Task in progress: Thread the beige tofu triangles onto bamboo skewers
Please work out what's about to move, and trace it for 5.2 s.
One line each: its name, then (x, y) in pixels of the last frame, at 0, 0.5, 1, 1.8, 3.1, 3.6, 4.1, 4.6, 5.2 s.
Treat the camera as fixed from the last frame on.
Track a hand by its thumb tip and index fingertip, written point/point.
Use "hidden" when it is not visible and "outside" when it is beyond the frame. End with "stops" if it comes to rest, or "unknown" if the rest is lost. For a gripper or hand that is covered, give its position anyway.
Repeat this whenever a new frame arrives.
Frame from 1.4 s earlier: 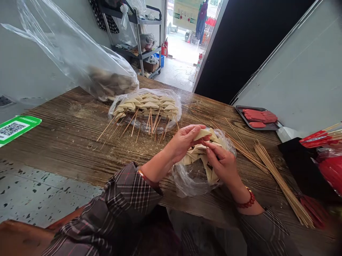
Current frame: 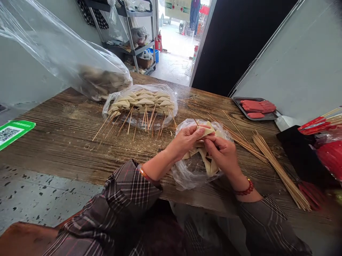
bamboo skewer: (203, 132) (216, 132) (212, 136) (203, 141) stops
beige tofu triangle: (207, 132) (216, 125) (213, 128) (201, 137) stops
beige tofu triangle: hidden hidden (189, 117) (186, 116) (194, 121) (195, 122) (195, 122) (195, 123) (199, 126)
left hand: (207, 128)/(212, 130) (205, 146)/(207, 143) (190, 118)/(191, 113) (183, 114)/(186, 111) (195, 119)/(195, 115) (196, 120)/(196, 117) (194, 118)/(197, 120) (195, 118)/(198, 120) (200, 123)/(203, 124)
right hand: (206, 141)/(200, 142) (218, 133)/(213, 132) (215, 137)/(209, 136) (205, 144)/(200, 144) (204, 144)/(200, 144) (204, 143)/(200, 144) (203, 144)/(198, 144) (202, 144)/(197, 144) (203, 143)/(199, 146)

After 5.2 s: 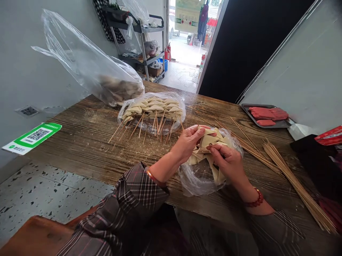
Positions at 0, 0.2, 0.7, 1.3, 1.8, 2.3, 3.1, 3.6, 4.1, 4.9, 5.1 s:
bamboo skewer: (209, 146) (208, 142) (225, 137) (223, 137) (221, 141) (212, 147) (211, 148) stops
beige tofu triangle: (209, 141) (211, 143) (225, 134) (224, 134) (221, 137) (212, 144) (210, 144) stops
beige tofu triangle: (207, 132) (210, 135) (223, 125) (222, 125) (217, 128) (208, 136) (206, 136) stops
left hand: (209, 129)/(211, 130) (212, 131)/(215, 134) (212, 136)/(210, 135) (206, 143)/(207, 145) (194, 122)/(194, 118) (193, 119)/(197, 118) (189, 119)/(193, 115) (188, 120)/(189, 116) (190, 121)/(191, 112) (197, 124)/(197, 120) (194, 119)/(196, 119)
right hand: (211, 149)/(207, 151) (211, 148)/(209, 154) (226, 140)/(221, 143) (224, 139)/(220, 143) (220, 144)/(217, 147) (212, 150)/(209, 153) stops

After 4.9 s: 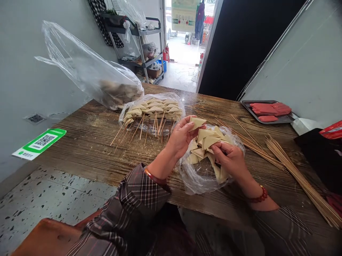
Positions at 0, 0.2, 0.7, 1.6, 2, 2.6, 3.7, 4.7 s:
bamboo skewer: (211, 146) (210, 147) (211, 147) (209, 144) (208, 143) hidden (163, 113) hidden
left hand: (197, 123)/(196, 119) (194, 119)/(195, 118) (201, 123)/(202, 123) (197, 119)/(198, 120) (198, 120)/(200, 121) (192, 121)/(193, 121) (195, 128)/(194, 129) (198, 125)/(199, 122)
right hand: (212, 146)/(211, 153) (211, 148)/(210, 154) (211, 148)/(210, 155) (210, 147)/(206, 147) (211, 147)/(205, 143) unknown

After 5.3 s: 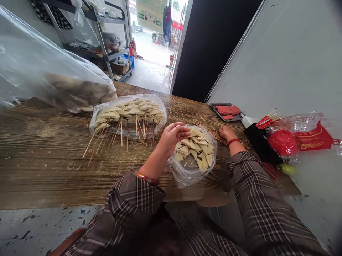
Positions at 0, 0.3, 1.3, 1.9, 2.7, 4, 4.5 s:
bamboo skewer: hidden (234, 115) (210, 120) (206, 122) (196, 133) (190, 138) (191, 137)
beige tofu triangle: hidden hidden hidden (190, 129) (188, 124) (181, 124) (184, 124)
left hand: (182, 127)/(183, 125) (186, 128)/(187, 127) (193, 154)/(198, 147) (192, 131)/(191, 131) (190, 124)/(185, 115) (181, 121)/(179, 117) (185, 122)/(182, 117)
right hand: (218, 130)/(220, 130) (231, 115)/(230, 111) (210, 129)/(206, 125) (208, 132)/(203, 128) (199, 142)/(193, 133) (195, 145)/(187, 137) (195, 145)/(188, 136)

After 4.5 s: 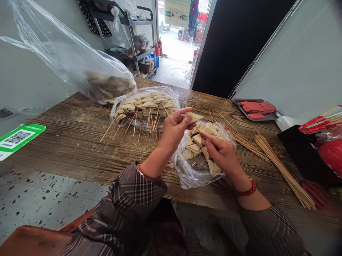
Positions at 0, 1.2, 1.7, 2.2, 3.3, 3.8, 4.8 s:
bamboo skewer: (201, 134) (200, 134) (201, 135) (202, 136) (215, 123) (214, 123) (219, 126)
beige tofu triangle: (194, 117) (198, 122) (201, 124) (208, 130) (216, 124) (216, 124) (218, 125)
left hand: (194, 116)/(193, 110) (199, 118)/(203, 120) (202, 120)/(206, 123) (208, 126)/(214, 129) (201, 141)/(194, 137) (205, 142)/(200, 141) (195, 115)/(194, 111)
right hand: (205, 142)/(198, 132) (204, 142)/(197, 134) (204, 142)/(198, 134) (205, 139)/(201, 141) (217, 130)/(212, 130) (216, 131)/(211, 131) (219, 134)/(213, 134)

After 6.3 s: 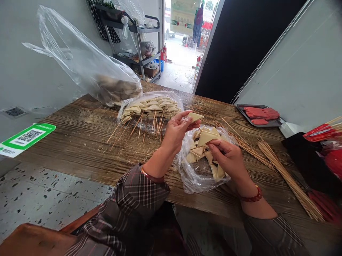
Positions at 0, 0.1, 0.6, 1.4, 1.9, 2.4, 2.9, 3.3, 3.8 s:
beige tofu triangle: (195, 117) (196, 117) (199, 120) (201, 122) (198, 124) (200, 124) (200, 124) (201, 123) (208, 126)
left hand: (196, 117)/(193, 113) (197, 117)/(194, 113) (201, 120)/(198, 116) (203, 121)/(201, 118) (199, 117)/(203, 123) (202, 118)/(207, 126) (201, 118)/(203, 124) (204, 120)/(206, 124) (212, 126)/(212, 127)

